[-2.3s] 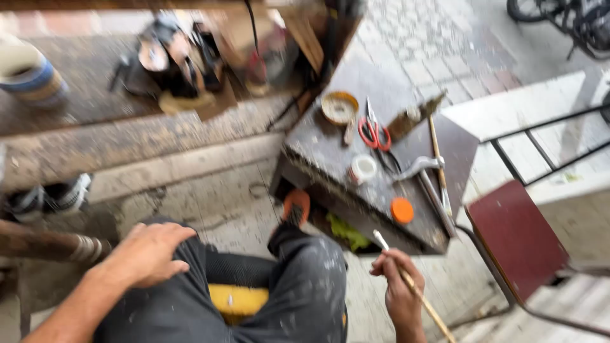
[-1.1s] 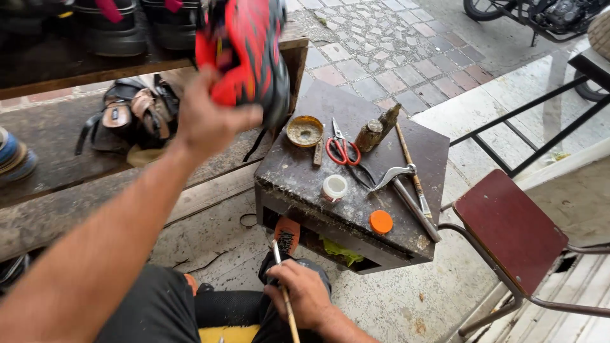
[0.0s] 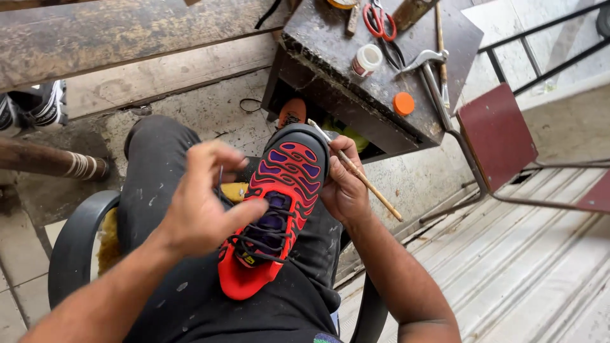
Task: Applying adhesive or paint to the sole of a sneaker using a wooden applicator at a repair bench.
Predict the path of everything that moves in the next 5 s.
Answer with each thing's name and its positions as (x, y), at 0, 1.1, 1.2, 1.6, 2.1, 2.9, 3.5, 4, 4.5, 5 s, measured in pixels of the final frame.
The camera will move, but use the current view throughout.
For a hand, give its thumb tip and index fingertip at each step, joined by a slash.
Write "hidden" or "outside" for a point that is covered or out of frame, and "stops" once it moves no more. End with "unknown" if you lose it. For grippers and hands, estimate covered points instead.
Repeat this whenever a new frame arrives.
red and black sneaker: (274, 208) (280, 205) (281, 203) (288, 202) (293, 204) (301, 173) (285, 129) (288, 130) (295, 133) (295, 133)
wooden-handled brush: (356, 171) (430, 170) (421, 170) (423, 174) (423, 172) (400, 183) (447, 167) (439, 62) (412, 44) (431, 47)
left hand: (260, 205)/(235, 156) (312, 145)/(303, 142) (314, 144)/(304, 142) (314, 148)/(310, 146) (318, 152)/(307, 143) (358, 170)/(356, 128) (342, 165)/(354, 150) (350, 168)/(356, 153) (353, 174)/(361, 154) (351, 172)/(361, 153)
right hand: (331, 158)/(334, 147) (402, 145)/(406, 137) (392, 144)/(398, 137) (396, 147)/(401, 139) (395, 146)/(401, 138) (364, 171)/(386, 153) (423, 149)/(413, 135) (401, 61)/(401, 56) (388, 53)/(384, 48) (399, 53)/(406, 46)

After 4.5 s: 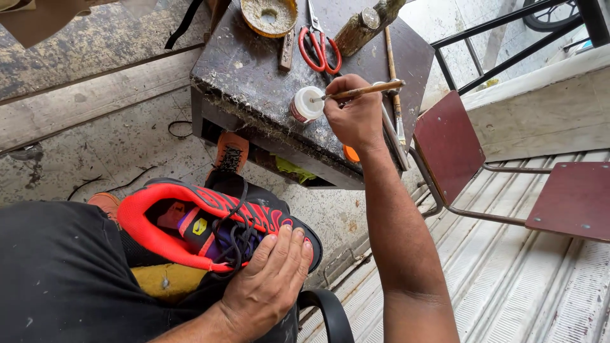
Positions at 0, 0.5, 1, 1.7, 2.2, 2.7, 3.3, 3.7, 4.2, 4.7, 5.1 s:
wooden-handled brush: (359, 91) (382, 95) (424, 176) (394, 279) (385, 278) (384, 279) (383, 286) (381, 280) (378, 278) (387, 280) (406, 286)
right hand: (332, 101)/(327, 96) (345, 99)/(352, 92) (417, 156)/(415, 155) (338, 254)/(346, 256) (332, 252)/(339, 255) (328, 249)/(333, 256) (329, 251)/(332, 260) (327, 247)/(332, 255) (324, 247)/(329, 255) (333, 256)/(331, 268) (337, 257)/(346, 264)

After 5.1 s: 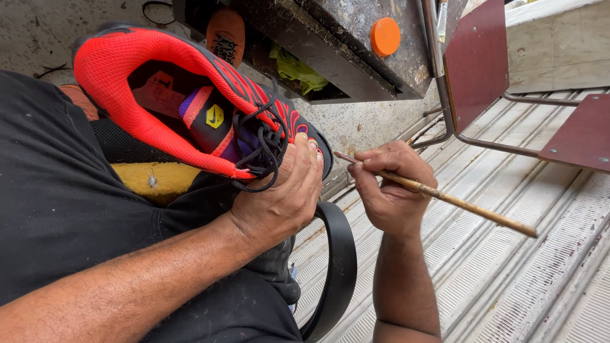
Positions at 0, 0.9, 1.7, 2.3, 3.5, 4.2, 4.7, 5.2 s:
red and black sneaker: (207, 109) (205, 111) (195, 121) (180, 120) (156, 309) (176, 246) (157, 244) (155, 243)
wooden-handled brush: (434, 193) (416, 182) (357, 150) (314, 243) (323, 273) (311, 181) (287, 172) (273, 176)
left hand: (314, 183)/(319, 149) (313, 182)/(320, 151) (309, 204)/(333, 148) (286, 215)/(287, 160) outside/(249, 282) (270, 248)/(235, 201) (278, 244)/(244, 197) (277, 242)/(243, 195)
right hand: (354, 160)/(365, 168) (350, 157)/(348, 167) (321, 169)/(317, 149) (301, 218)/(318, 177) (264, 338)/(273, 300) (300, 204)/(282, 205) (284, 208)/(292, 214) (280, 206)/(299, 212)

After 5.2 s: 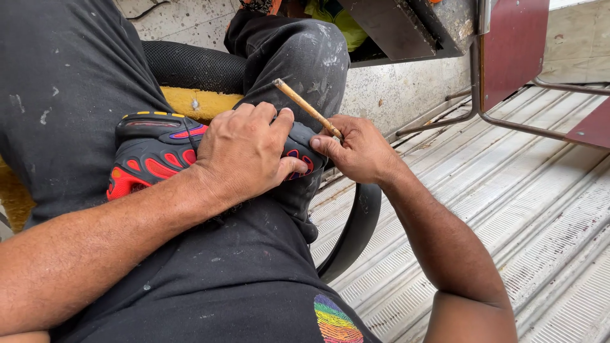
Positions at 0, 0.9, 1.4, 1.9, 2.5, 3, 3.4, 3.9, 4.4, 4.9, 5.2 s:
red and black sneaker: (197, 157) (192, 155) (191, 155) (196, 158) (194, 157) (212, 155) (227, 140) (238, 125) (246, 117) (246, 123) (261, 102)
wooden-handled brush: (311, 110) (298, 100) (331, 282) (306, 282) (510, 264) (473, 214) (476, 135) outside outside outside outside
left hand: (309, 173)/(282, 122) (305, 172)/(279, 122) (303, 169)/(280, 125) (303, 162)/(290, 117) (297, 184)/(277, 115) (301, 166)/(293, 99) (304, 123)/(283, 83) (330, 55)/(294, 58) (318, 70)/(284, 56) (318, 76)/(283, 59) (320, 66)/(278, 64)
right hand: (314, 139)/(331, 149) (296, 129)/(332, 140) (305, 251)/(325, 240) (288, 244)/(319, 240) (419, 236)/(406, 244) (449, 187)/(404, 150) (414, 101)/(409, 99) outside outside outside outside

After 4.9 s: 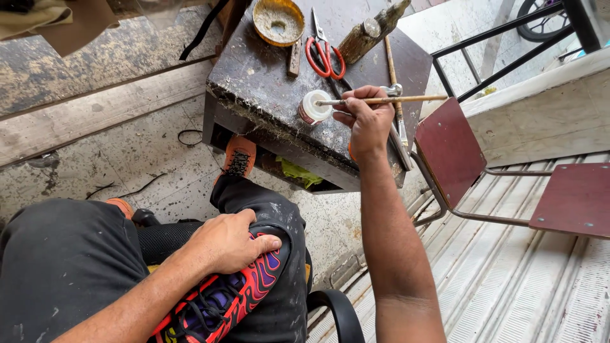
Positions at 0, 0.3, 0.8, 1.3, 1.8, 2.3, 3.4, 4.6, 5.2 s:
red and black sneaker: (222, 295) (234, 273) (209, 305) (211, 318) (213, 319) (212, 319) (218, 318) stops
wooden-handled brush: (382, 100) (385, 124) (435, 232) (389, 275) (364, 271) (365, 285) (373, 270) (361, 274) (362, 285)
left hand: (279, 242)/(252, 227) (280, 233)/(247, 235) (291, 237)/(259, 222) stops
right hand: (348, 102)/(354, 95) (363, 106)/(368, 117) (395, 220)/(402, 214) (327, 258)/(340, 255) (309, 244)/(317, 249) (307, 250)/(313, 261) (309, 245)/(316, 257) (303, 241)/(310, 252) (308, 247)/(311, 259)

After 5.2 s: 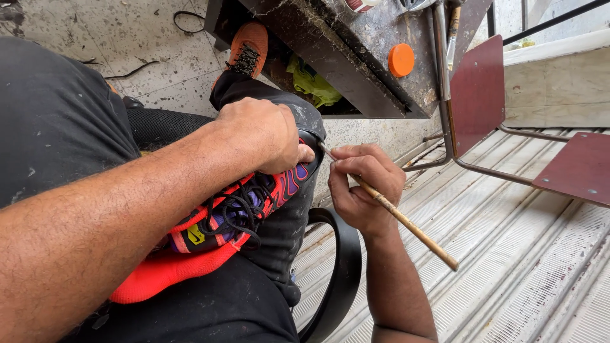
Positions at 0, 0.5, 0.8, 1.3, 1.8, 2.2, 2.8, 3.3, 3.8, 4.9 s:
red and black sneaker: (227, 215) (217, 216) (217, 227) (224, 228) (223, 229) (221, 226) (222, 226) (226, 231) (230, 229) (263, 218)
wooden-handled brush: (388, 205) (344, 129) (323, 144) (311, 151) (295, 139) (316, 156) (285, 143) (280, 147) (304, 215) (397, 131)
left hand: (314, 151)/(274, 122) (281, 219)/(279, 139) (290, 231)/(277, 162) (293, 221)/(276, 171) (291, 218)/(277, 172) (292, 215)/(282, 171) (295, 219)/(279, 174) (300, 224)/(286, 171) (293, 216)/(288, 165) (336, 180)/(319, 135)
right hand: (334, 159)/(336, 171) (328, 157)/(303, 152) (308, 170)/(284, 173) (298, 177)/(300, 192) (291, 168)/(302, 184) (303, 181)/(288, 182) (294, 169)/(299, 186) (285, 173)/(293, 190) (301, 246)/(292, 164) (353, 158)/(353, 143)

